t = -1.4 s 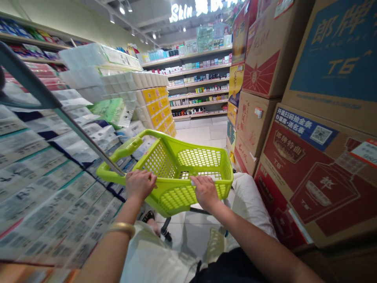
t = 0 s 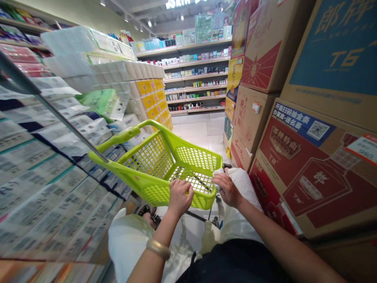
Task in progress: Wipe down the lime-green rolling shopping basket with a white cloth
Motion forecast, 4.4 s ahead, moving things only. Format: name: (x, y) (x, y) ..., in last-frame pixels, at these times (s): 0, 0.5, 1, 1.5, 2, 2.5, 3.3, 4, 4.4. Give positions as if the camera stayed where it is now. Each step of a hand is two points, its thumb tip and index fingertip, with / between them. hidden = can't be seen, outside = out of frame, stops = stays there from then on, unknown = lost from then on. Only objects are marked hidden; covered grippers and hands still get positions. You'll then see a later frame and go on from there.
lime-green rolling shopping basket: (171, 165) (172, 163) (178, 163) (181, 162) (179, 162) stops
white cloth: (218, 175) (218, 173) (218, 177) (207, 189) (212, 185) (218, 174) (214, 180) (203, 189) (215, 178)
left hand: (192, 185)/(191, 193) (191, 182)/(191, 190) (189, 186)/(190, 193) (185, 185)/(187, 192) (184, 186)/(187, 191) (182, 186)/(185, 191) (180, 188)/(184, 194) (179, 190)/(183, 195) (177, 191)/(181, 196)
right hand: (219, 189)/(209, 184) (219, 187)/(210, 182) (216, 191)/(207, 184) (198, 206)/(188, 197) (203, 200)/(193, 193) (217, 186)/(208, 180) (208, 196)/(199, 189) (196, 206)/(186, 199) (214, 187)/(207, 183)

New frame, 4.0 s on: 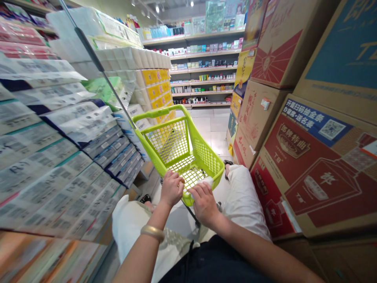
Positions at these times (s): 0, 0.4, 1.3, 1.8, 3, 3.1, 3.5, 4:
white cloth: (205, 182) (217, 172) (203, 183) (214, 175) (212, 172) (211, 173) (204, 183) (210, 178)
left hand: (181, 181)/(185, 187) (179, 182)/(183, 188) (179, 182)/(182, 187) (181, 181)/(185, 186) (175, 183)/(180, 188) (175, 183)/(179, 188) (167, 184)/(172, 188) (173, 180)/(180, 173)
right hand: (197, 198)/(188, 191) (216, 181)/(208, 177) (194, 199)/(185, 192) (205, 190)/(197, 185) (213, 178)/(207, 177) (212, 180)/(205, 179) (206, 189)/(198, 186) (213, 193)/(205, 185)

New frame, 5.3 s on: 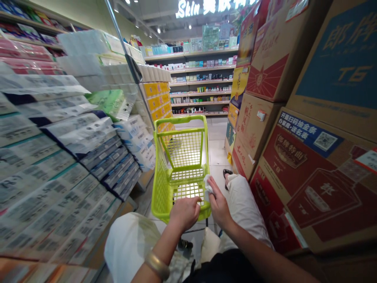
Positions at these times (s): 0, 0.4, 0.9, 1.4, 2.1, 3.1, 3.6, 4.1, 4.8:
white cloth: (208, 184) (207, 194) (206, 177) (204, 170) (204, 172) (206, 188) (204, 167) (207, 183) (206, 190)
left hand: (197, 204)/(200, 201) (197, 204)/(200, 201) (196, 202)/(199, 202) (196, 204)/(197, 204) (195, 204)/(196, 207) (194, 207)/(196, 210) (194, 209)/(197, 212) stops
right hand: (209, 193)/(207, 179) (207, 204)/(204, 189) (206, 186)/(201, 174) (204, 173)/(200, 165) (204, 176)/(199, 167) (204, 192)/(201, 180) (203, 169)/(200, 161) (205, 188)/(201, 177) (205, 196)/(201, 183)

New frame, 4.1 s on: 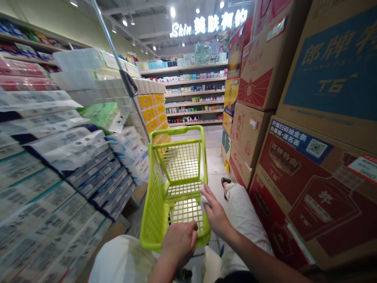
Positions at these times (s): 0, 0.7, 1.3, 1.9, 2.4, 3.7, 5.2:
white cloth: (204, 197) (204, 204) (202, 192) (201, 170) (203, 203) (200, 188) (191, 206)
left hand: (191, 230)/(194, 233) (192, 230)/(195, 232) (191, 229)/(194, 231) (190, 229)/(194, 231) (191, 229)/(194, 231) (189, 230)/(193, 231) (173, 217)/(178, 219)
right hand: (202, 202)/(198, 190) (203, 211)/(198, 197) (200, 199)/(197, 187) (198, 173)/(195, 166) (202, 209)/(197, 196) (199, 192)/(195, 182) (194, 211)/(184, 204)

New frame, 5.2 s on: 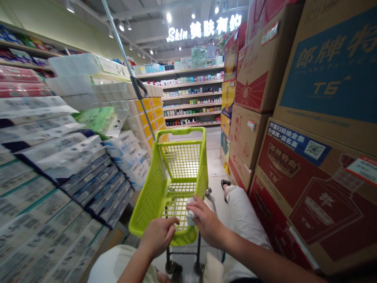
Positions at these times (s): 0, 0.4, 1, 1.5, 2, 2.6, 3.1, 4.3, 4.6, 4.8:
white cloth: (191, 212) (196, 186) (198, 180) (204, 172) (205, 167) (205, 170) (203, 176) (196, 184) (202, 170) (196, 184)
left hand: (173, 225)/(178, 226) (193, 207)/(186, 189) (192, 216)/(193, 212) (190, 221)/(191, 217) (189, 223)/(191, 218) (188, 223)/(191, 219) (188, 224)/(190, 220) (185, 222)/(188, 219) stops
right hand: (194, 218)/(184, 210) (199, 191)/(189, 184) (202, 184)/(191, 180) (207, 176)/(196, 172) (210, 171)/(198, 168) (209, 173)/(197, 171) (205, 184)/(193, 183) (197, 194)/(186, 195) (201, 182)/(191, 180) (198, 193)/(185, 194)

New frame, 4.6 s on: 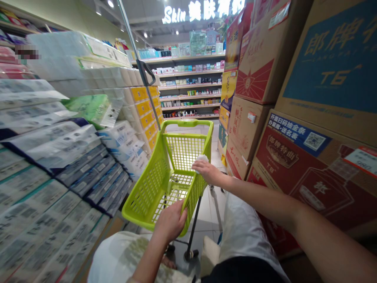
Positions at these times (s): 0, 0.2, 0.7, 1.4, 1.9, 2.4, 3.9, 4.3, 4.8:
lime-green rolling shopping basket: (173, 175) (172, 174) (172, 174) (172, 175) (172, 174) (171, 175) (172, 170) (170, 169) (170, 167)
white cloth: (201, 161) (195, 174) (196, 173) (200, 156) (191, 170) (192, 173) (201, 150) (197, 154) (208, 140)
left hand: (184, 209)/(187, 206) (183, 209)/(187, 205) (183, 209)/(186, 205) (183, 209)/(186, 206) (182, 210)/(186, 207) (181, 210)/(185, 206) (159, 195)/(163, 190) (143, 193)/(148, 188) (137, 192)/(142, 187)
right hand: (200, 172)/(190, 171) (197, 183)/(185, 183) (195, 183)/(184, 182) (204, 156)/(198, 152) (192, 173)/(188, 168) (195, 178)/(187, 175) (205, 154)/(196, 151) (202, 156)/(193, 153) (212, 144)/(203, 141)

